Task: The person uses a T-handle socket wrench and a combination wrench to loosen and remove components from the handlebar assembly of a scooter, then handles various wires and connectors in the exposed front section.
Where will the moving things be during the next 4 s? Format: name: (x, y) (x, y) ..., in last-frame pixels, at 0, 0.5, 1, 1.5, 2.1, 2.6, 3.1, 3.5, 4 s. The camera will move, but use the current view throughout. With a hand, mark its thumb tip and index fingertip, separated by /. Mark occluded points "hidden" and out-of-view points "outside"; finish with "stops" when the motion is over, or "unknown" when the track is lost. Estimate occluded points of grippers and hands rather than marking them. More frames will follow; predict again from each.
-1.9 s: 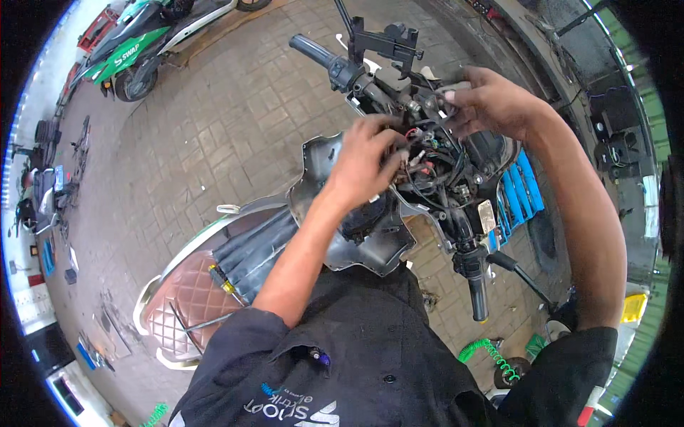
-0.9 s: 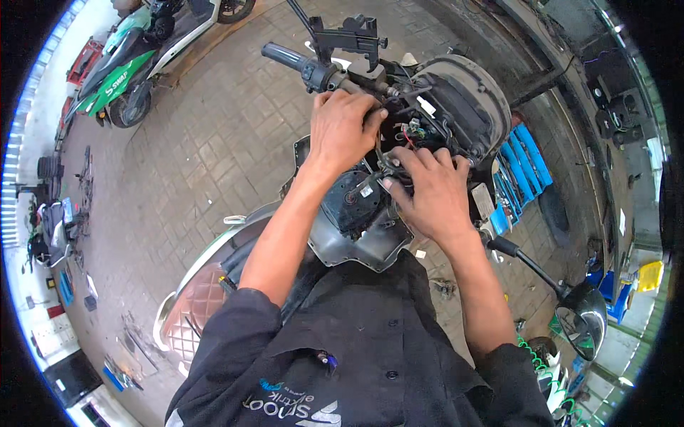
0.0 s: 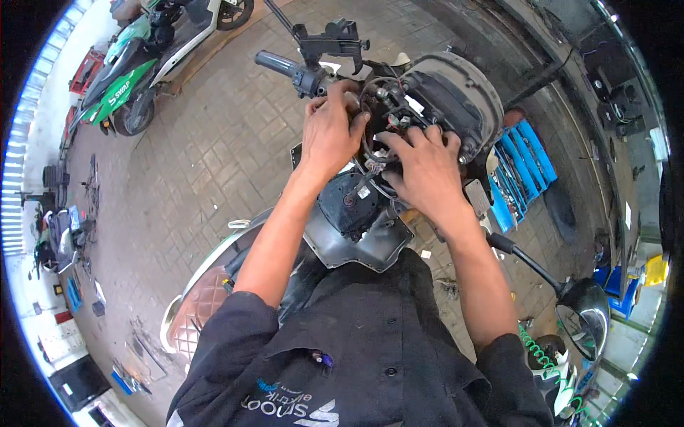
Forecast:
grey handlebar cover with speedometer: (349, 207) (349, 207) (349, 207) (349, 207) (349, 207) (349, 207) (348, 204) (319, 207) (333, 195)
black wiring harness with connectors: (383, 139) (384, 144) (382, 147) (387, 152) (393, 153) (381, 144) (379, 138) (382, 130) (378, 138)
left hand: (363, 119)/(351, 96) (358, 168)/(375, 134) (361, 173)/(364, 140) (364, 170)/(378, 151) (367, 168)/(372, 153) (352, 162)/(367, 120) (349, 181)/(340, 178) (361, 168)/(352, 149) (376, 178)/(368, 165)
right hand: (394, 170)/(389, 141) (402, 170)/(394, 160) (404, 169)/(404, 159) (409, 162)/(403, 156) (407, 182)/(411, 168) (384, 179)/(390, 163) (384, 167)/(390, 161) (393, 183)/(397, 164) (393, 178)/(398, 160)

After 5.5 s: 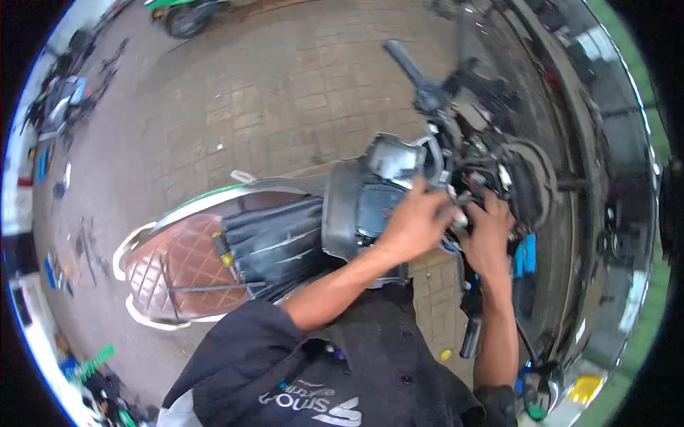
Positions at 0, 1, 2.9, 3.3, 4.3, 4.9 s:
grey handlebar cover with speedometer: (374, 208) (374, 208) (379, 217) (380, 221) hidden hidden
black wiring harness with connectors: (462, 187) (450, 190) (472, 212) stops
left hand: (453, 218)/(445, 207) (440, 240)/(448, 226) (457, 265)/(445, 217) (408, 236)/(394, 212) (390, 308)/(380, 300) (450, 286)/(436, 289)
right hand: (462, 229)/(468, 207) (451, 177)/(451, 174) (610, 110)/(614, 93) (631, 288)/(636, 277) (446, 337)/(442, 337) (502, 239)/(501, 228)

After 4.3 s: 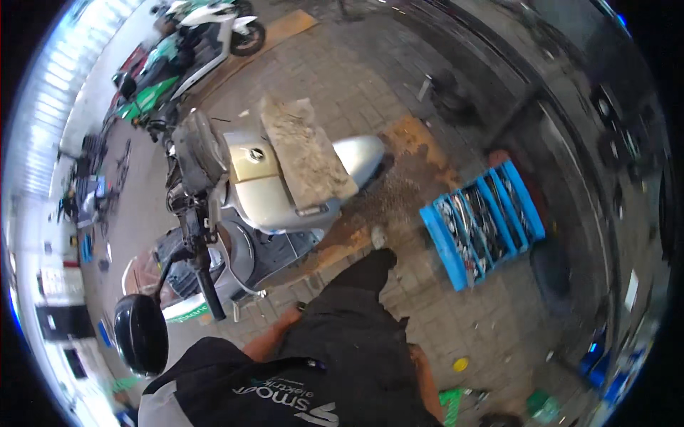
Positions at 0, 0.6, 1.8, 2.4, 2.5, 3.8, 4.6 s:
silver combination wrench: hidden hidden (389, 68) hidden hidden hidden (180, 103)
left hand: (304, 311)/(299, 305) (342, 277)/(337, 284) (403, 201)/(406, 210) (377, 123)/(385, 136) (373, 123)/(379, 136) (199, 160)/(211, 168) (190, 128)/(188, 139)
right hand: (406, 341)/(405, 342) (415, 203)/(414, 192) (385, 70)/(387, 70) (360, 71)/(361, 76) (355, 67)/(357, 70) (235, 94)/(238, 101) (175, 110)/(184, 108)

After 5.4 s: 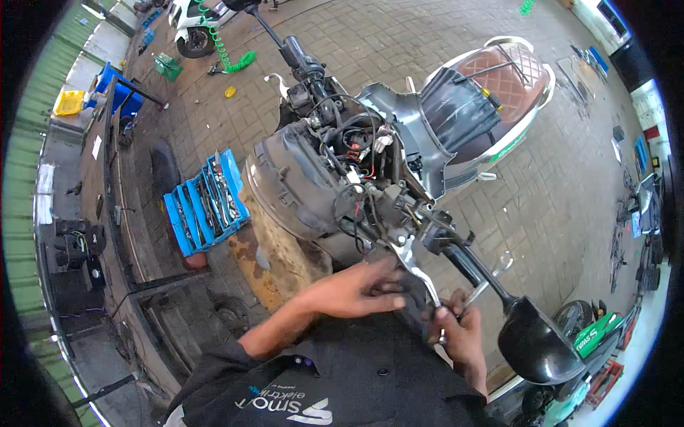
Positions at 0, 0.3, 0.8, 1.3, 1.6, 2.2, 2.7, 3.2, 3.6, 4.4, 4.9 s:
silver combination wrench: (481, 286) (479, 289) (474, 300) (499, 330) (343, 278) (364, 270) (372, 262) (356, 252) (363, 247) (362, 249) (380, 231)
silver brake lever with master cylinder: (406, 254) (403, 249) (401, 241) (410, 243) (411, 250) (405, 252) (407, 252) (407, 252) (405, 252) (407, 251) (409, 233)
left hand: (402, 303)/(410, 270) (382, 241)/(390, 215) (371, 212)/(400, 175) (385, 215)/(397, 193) stops
right hand: (437, 307)/(451, 311) (445, 303)/(455, 307) (436, 302)/(441, 302) (473, 343)/(456, 336) (350, 306)/(353, 291) (333, 289)/(342, 280) (368, 282)/(377, 273) (307, 276)/(313, 262) (314, 269)/(326, 256) (314, 271)/(324, 264) (359, 241)/(379, 245)

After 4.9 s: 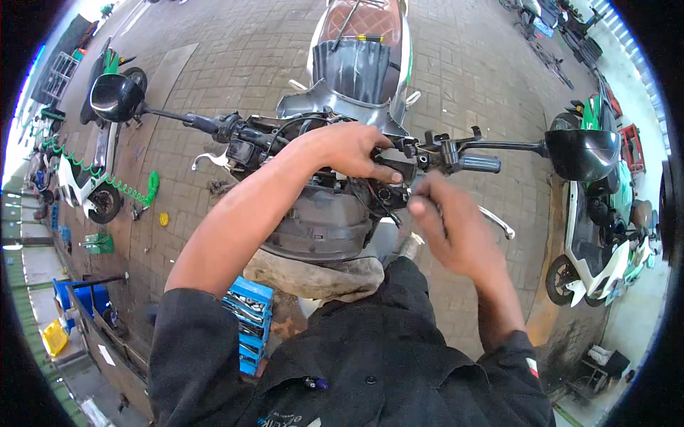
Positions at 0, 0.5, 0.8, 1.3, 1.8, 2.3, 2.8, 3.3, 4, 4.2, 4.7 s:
silver combination wrench: (413, 190) (403, 222) (399, 223) (401, 228) (482, 260) (512, 257) (473, 242) (420, 213) (367, 215) (360, 216) (359, 212)
silver brake lever with master cylinder: (419, 179) (432, 197) (429, 197) (429, 198) (427, 196) (416, 198) (387, 172) (398, 147) (406, 141) stops
left hand: (395, 183)/(380, 159) (394, 183)/(380, 164) (394, 185)/(381, 169) (391, 184)/(373, 165) (392, 186)/(374, 167) (377, 203)/(389, 141) (373, 198)/(394, 136) (406, 185)/(404, 127) (412, 174)/(409, 131) (411, 176)/(408, 135) (402, 174)/(402, 141)
right hand: (408, 211)/(420, 202) (385, 273)/(384, 260) (375, 269)/(372, 251) (396, 249)/(399, 227) (467, 249)/(451, 248) (472, 230)/(474, 227) (412, 186)/(447, 197) (426, 223)/(425, 223) (374, 209)/(351, 218) (365, 207)/(347, 214) (362, 200)/(354, 215)

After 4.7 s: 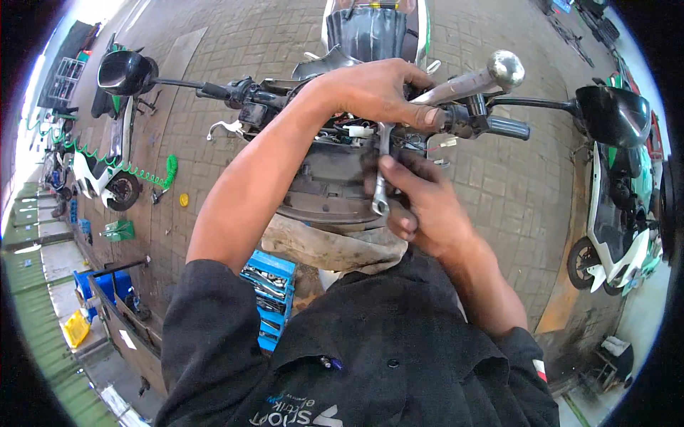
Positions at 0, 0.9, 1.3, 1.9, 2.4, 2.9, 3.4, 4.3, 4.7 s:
silver combination wrench: (383, 169) (400, 171) (392, 170) (356, 149) (392, 167) (411, 164) (411, 148) (350, 108) hidden
silver brake lever with master cylinder: (433, 98) (441, 97) (446, 97) (450, 92) (452, 95) (454, 93) (443, 86) (431, 90) (433, 91)
left hand: (427, 128)/(425, 97) (437, 125)/(435, 98) (455, 127)/(435, 103) (460, 125)/(440, 100) (461, 127)/(439, 103) (444, 129)/(434, 109) (432, 119)/(434, 96) (442, 130)/(413, 91) (438, 129)/(411, 68)
right hand: (385, 155)/(377, 172) (402, 162)/(391, 172) (394, 159)/(384, 170) (375, 134)/(371, 154) (397, 150)/(385, 161) (408, 152)/(398, 163) (398, 154)/(405, 163) (337, 138)/(348, 119) (351, 117)/(364, 142)

